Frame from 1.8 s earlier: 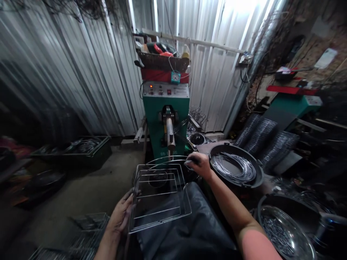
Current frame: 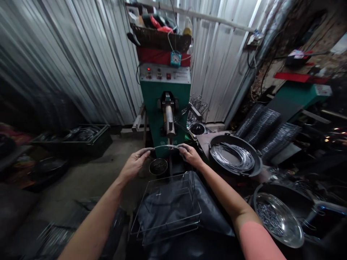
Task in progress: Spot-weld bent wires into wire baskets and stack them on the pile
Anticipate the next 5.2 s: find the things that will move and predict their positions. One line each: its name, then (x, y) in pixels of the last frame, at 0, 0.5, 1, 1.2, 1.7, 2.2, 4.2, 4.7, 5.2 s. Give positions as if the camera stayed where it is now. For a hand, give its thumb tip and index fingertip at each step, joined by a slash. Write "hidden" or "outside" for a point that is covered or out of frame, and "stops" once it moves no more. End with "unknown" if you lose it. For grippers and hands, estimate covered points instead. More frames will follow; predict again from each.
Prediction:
wire basket with arched handles: (165, 199) (172, 197) (173, 200) (174, 197) (175, 195) (175, 194) hidden hidden (149, 199)
left hand: (152, 151)/(154, 150) (161, 152)/(161, 152) (161, 156)/(166, 152) (162, 153)/(166, 151) stops
right hand: (178, 148)/(175, 149) (178, 150)/(178, 151) (184, 154)/(178, 152) (182, 152)/(177, 151) (181, 151)/(177, 151) (180, 151)/(177, 151) (265, 216)/(266, 213) (271, 219)/(272, 219) (276, 227)/(270, 223)

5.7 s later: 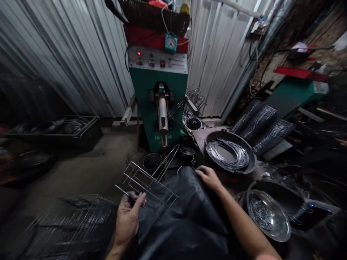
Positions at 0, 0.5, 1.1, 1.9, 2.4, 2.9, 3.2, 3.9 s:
wire basket with arched handles: (149, 186) (151, 182) (151, 173) (152, 171) (153, 169) (153, 169) (148, 167) (147, 178)
left hand: (145, 194)/(137, 197) (145, 188)/(138, 190) (147, 175)/(141, 178) (148, 173)/(143, 176) (150, 170)/(144, 174) (149, 170)/(144, 175) (148, 170)/(142, 175) (140, 205)/(135, 193)
right hand: (198, 171)/(197, 174) (169, 157)/(170, 164) (168, 150)/(169, 155) (168, 147)/(169, 152) (169, 145)/(169, 150) (170, 153)/(170, 158) (170, 168)/(168, 171) (163, 168)/(159, 174)

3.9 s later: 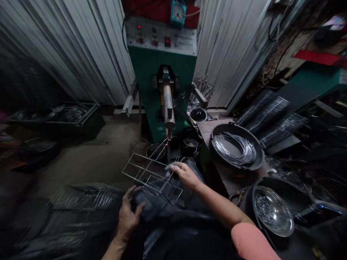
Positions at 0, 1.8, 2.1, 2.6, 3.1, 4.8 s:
wire basket with arched handles: (153, 176) (139, 175) (145, 175) (152, 179) (157, 177) (153, 163)
left hand: (145, 201)/(140, 188) (133, 182)/(124, 179) (139, 182)/(130, 180) (145, 186)/(137, 186) (150, 183)/(142, 182) (150, 166)/(144, 166)

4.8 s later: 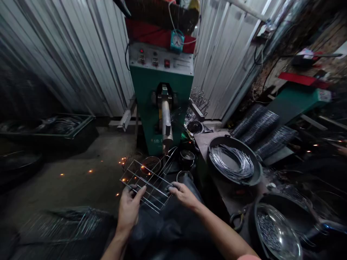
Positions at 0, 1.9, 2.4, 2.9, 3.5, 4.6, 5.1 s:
rectangular wire basket: hidden hidden hidden (36, 247) (159, 196) (168, 201) (170, 197)

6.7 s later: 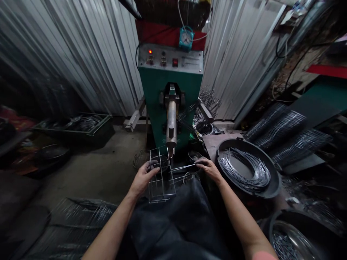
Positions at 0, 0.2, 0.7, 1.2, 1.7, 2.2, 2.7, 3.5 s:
bent U-shaped wires: (185, 170) (188, 167) (186, 165) (186, 163) stops
left hand: (160, 168)/(159, 163) (160, 167)/(159, 162) (162, 165)/(161, 160) (161, 163)/(161, 157) stops
right hand: (197, 164)/(194, 163) (198, 159)/(198, 160) (197, 157)/(196, 159) stops

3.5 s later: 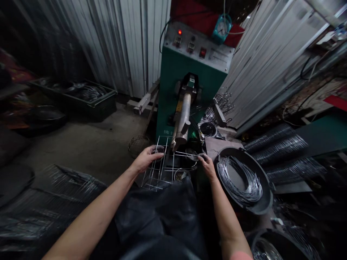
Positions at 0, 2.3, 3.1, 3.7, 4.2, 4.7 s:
rectangular wire basket: (162, 163) (161, 172) (162, 161) stops
bent U-shaped wires: (187, 160) (198, 181) (182, 160) (184, 156) stops
left hand: (164, 154)/(165, 149) (161, 168)/(162, 159) (164, 153)/(160, 153) (166, 149)/(160, 151) (167, 147)/(160, 148) (164, 150)/(158, 151)
right hand: (199, 156)/(198, 158) (207, 178)/(206, 175) (189, 160)/(188, 160) (190, 155)/(188, 155) (189, 152)/(188, 153) (188, 156)/(187, 156)

